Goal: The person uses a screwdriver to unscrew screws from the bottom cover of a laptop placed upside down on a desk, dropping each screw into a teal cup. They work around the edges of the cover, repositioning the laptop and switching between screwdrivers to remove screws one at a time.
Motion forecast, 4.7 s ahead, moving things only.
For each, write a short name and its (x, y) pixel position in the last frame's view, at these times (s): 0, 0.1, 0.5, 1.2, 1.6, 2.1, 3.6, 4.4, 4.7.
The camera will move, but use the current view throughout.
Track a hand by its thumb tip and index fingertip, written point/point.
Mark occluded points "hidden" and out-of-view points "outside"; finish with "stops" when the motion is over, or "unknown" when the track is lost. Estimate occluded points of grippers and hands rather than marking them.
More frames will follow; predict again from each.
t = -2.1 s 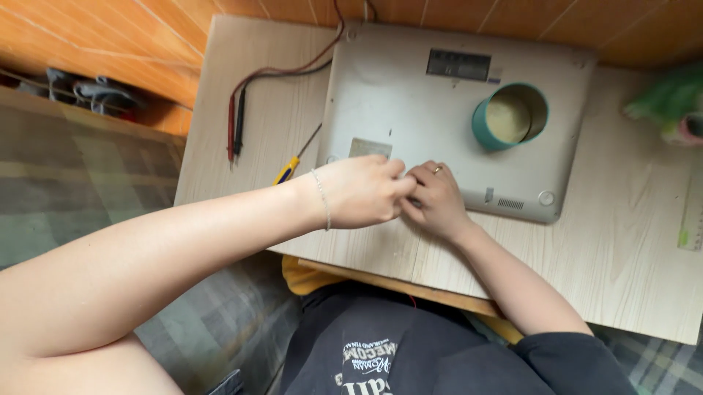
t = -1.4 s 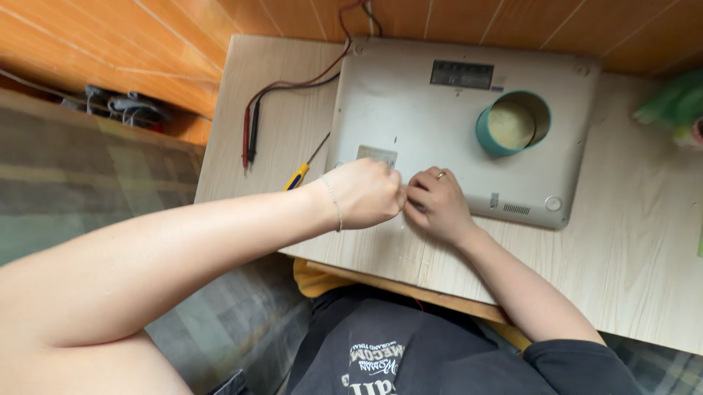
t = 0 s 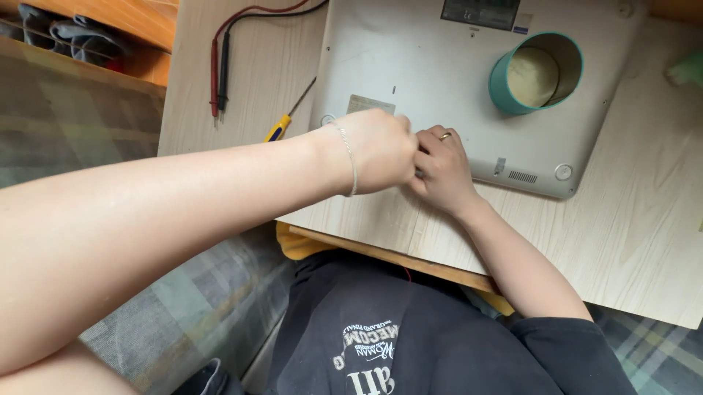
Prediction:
teal metal cup: (535, 74) (535, 74) (535, 74) (535, 74) (535, 74) (535, 74) (564, 134) (551, 137) (546, 137)
yellow and red screwdriver: hidden hidden hidden hidden hidden hidden (456, 142) (471, 168) (478, 165)
left hand: (378, 171)/(372, 170) (389, 158)/(387, 155) (366, 151)/(363, 145) (374, 166)/(376, 166) (367, 156)/(368, 153) (349, 148)/(340, 148) (442, 141)/(435, 129) (464, 196)/(464, 163) (475, 190)/(473, 159)
right hand: (404, 168)/(406, 156) (402, 167)/(406, 158) (400, 161)/(397, 152) (399, 167)/(403, 157) (400, 163)/(396, 155) (402, 163)/(394, 151) (515, 159)/(625, 112) (516, 147)/(600, 123) (512, 149)/(595, 122)

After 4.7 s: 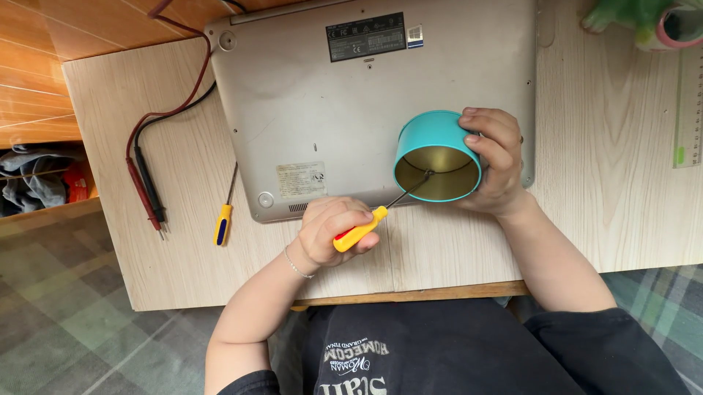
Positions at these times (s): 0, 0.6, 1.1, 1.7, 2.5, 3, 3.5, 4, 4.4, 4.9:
teal metal cup: (438, 157) (438, 157) (656, 86) (596, 160) (547, 169) stops
yellow and red screwdriver: (377, 216) (364, 212) (321, 201) (265, 194) (156, 181) (157, 178) (157, 177) (162, 175) stops
small dark screw: hidden (437, 180) (407, 177) (365, 160) (221, 150) (218, 150) (216, 150) (215, 150) (218, 150) hidden
left hand: (385, 241)/(367, 214) (356, 238)/(348, 211) (289, 220)/(296, 193) (220, 212)/(237, 187) (126, 185)/(139, 180) (135, 179)/(146, 174) (138, 177)/(147, 175) (150, 173)/(152, 172) stops
right hand: (416, 173)/(467, 140) (417, 169)/(465, 137) (589, 135)/outside (558, 190)/(645, 149) (294, 250)/(270, 221) (284, 233)/(264, 211) (286, 231)/(266, 210) (260, 212)/(236, 177) (238, 171)/(224, 146) (228, 149)/(226, 146)

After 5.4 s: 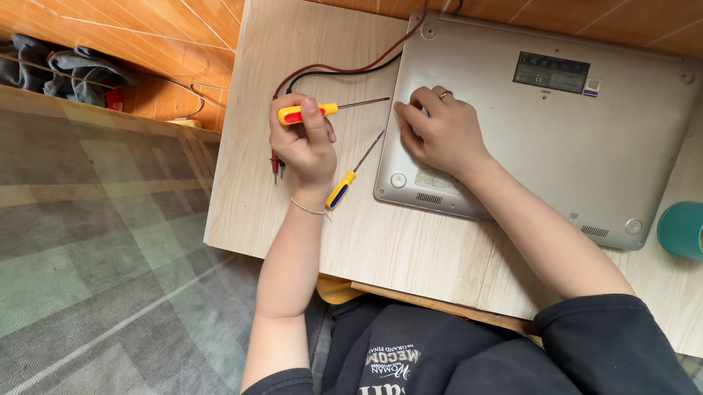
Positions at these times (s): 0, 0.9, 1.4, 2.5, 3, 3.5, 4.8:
yellow and red screwdriver: (328, 109) (341, 103) (356, 113) hidden hidden (394, 105) hidden
left hand: (308, 102)/(310, 105) (336, 107)/(327, 98) (369, 102)/(354, 106) (403, 76)/(391, 79) (403, 78)/(390, 73) (385, 81)/(399, 68) (406, 103)/(420, 89)
right hand: (406, 120)/(401, 110) (418, 134)/(407, 121) (417, 133)/(407, 118) stops

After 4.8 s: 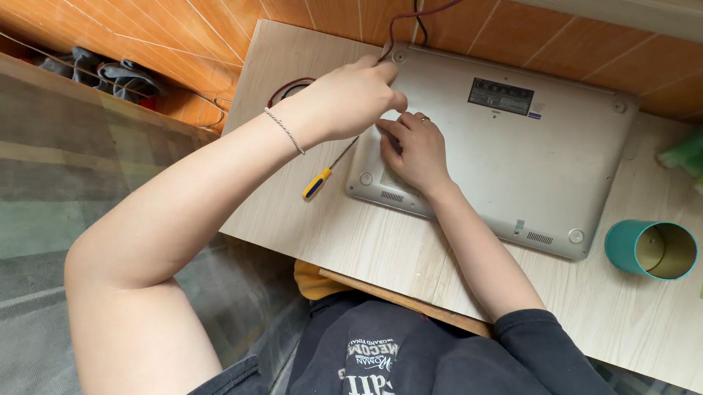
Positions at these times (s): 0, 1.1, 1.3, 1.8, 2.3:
left hand: (378, 111)/(390, 102) (355, 100)/(356, 98) (350, 117)/(352, 112) (363, 78)/(348, 94) (361, 106)/(356, 110)

